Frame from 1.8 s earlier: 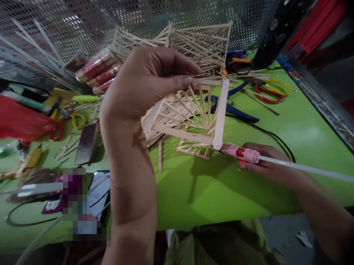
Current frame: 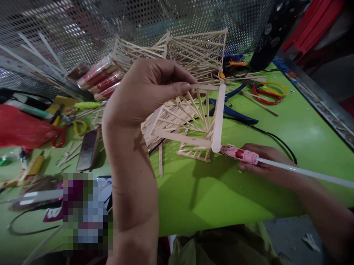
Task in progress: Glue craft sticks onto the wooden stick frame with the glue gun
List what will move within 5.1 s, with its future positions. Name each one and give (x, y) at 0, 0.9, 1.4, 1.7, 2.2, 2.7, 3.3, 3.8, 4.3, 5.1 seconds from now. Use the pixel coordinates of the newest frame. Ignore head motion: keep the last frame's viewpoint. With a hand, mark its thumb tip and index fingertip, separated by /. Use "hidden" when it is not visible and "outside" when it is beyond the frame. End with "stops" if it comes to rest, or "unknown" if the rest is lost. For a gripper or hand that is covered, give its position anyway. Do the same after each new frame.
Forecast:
twisted wooden stick frame: (192, 120) (192, 120) (201, 115) (204, 119) (199, 127) (199, 127) (198, 128) (210, 163) (219, 154) (213, 156)
pink hot glue gun: (241, 155) (243, 156) (248, 150) (250, 145) (263, 135) (279, 143) (280, 158) (299, 191) outside outside
left hand: (199, 89)/(202, 84) (198, 89)/(202, 82) (188, 84)/(194, 81) (191, 85)/(192, 83) (164, 64)/(183, 82) (161, 108)/(181, 110) (169, 113)/(185, 104) (178, 157)/(197, 124) (181, 219)/(191, 158) (206, 193)/(193, 155)

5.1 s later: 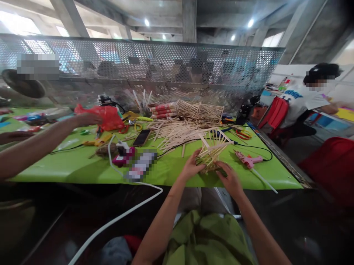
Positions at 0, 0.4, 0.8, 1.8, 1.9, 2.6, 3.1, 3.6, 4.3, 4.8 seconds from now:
right hand: (217, 171)/(213, 164) (218, 172)/(213, 165) (224, 167)/(223, 163) (220, 145)/(220, 148) (223, 144)/(224, 147) (259, 144)/(253, 154) (226, 147)/(225, 145) (231, 143)/(233, 146) (227, 145)/(226, 146) (223, 145)/(223, 147)

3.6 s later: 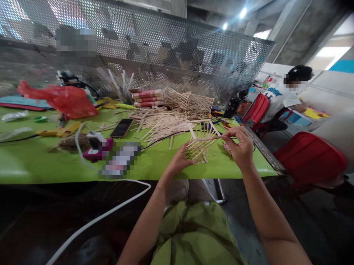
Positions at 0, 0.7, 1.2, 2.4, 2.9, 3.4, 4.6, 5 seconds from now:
twisted wooden stick frame: (202, 141) (203, 140) (201, 142) (206, 138) (207, 137) (204, 136) (199, 135) (203, 134)
left hand: (195, 162)/(192, 143) (197, 161)/(192, 142) (197, 160)/(192, 142) (194, 165)/(196, 154) (182, 153)/(186, 152) (184, 158)/(186, 158) (184, 156)/(185, 156) (172, 155)/(173, 156)
right hand: (222, 135)/(223, 138) (218, 137)/(217, 138) (213, 137)/(214, 139) (203, 152)/(205, 146) (205, 152)/(206, 146) (200, 151)/(206, 144) (196, 151)/(202, 148) (201, 148)/(204, 148)

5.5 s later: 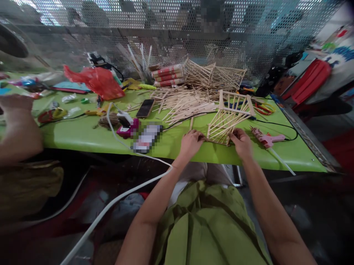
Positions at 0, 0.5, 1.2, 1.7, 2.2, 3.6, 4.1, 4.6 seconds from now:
left hand: (203, 139)/(203, 139) (203, 139)/(205, 140) (203, 138)/(205, 137) (200, 134)/(203, 135) (193, 134)/(195, 134) (207, 123)/(207, 120) unknown
right hand: (227, 132)/(229, 132) (226, 132)/(228, 132) (227, 132)/(228, 132) (227, 132)/(228, 132) (231, 133)/(231, 133) (229, 134)/(229, 134) (225, 133)/(232, 117) (220, 130)/(227, 114)

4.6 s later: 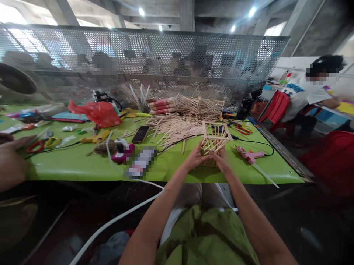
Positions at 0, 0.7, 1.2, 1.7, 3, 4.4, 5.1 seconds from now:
right hand: (209, 150)/(214, 136) (208, 150)/(212, 138) (210, 151)/(214, 137) (208, 151)/(211, 138) (218, 127)/(211, 121) (217, 127)/(210, 121) (216, 138)/(218, 139)

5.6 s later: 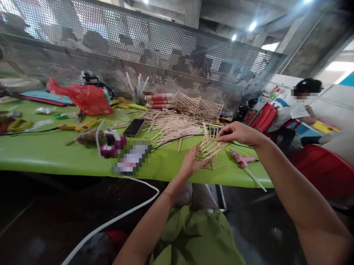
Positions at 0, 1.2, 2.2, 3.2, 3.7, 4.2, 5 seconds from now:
right hand: (215, 142)/(218, 142) (216, 141)/(218, 142) (214, 140)/(219, 142) (220, 135)/(218, 137) (227, 137)/(228, 140) stops

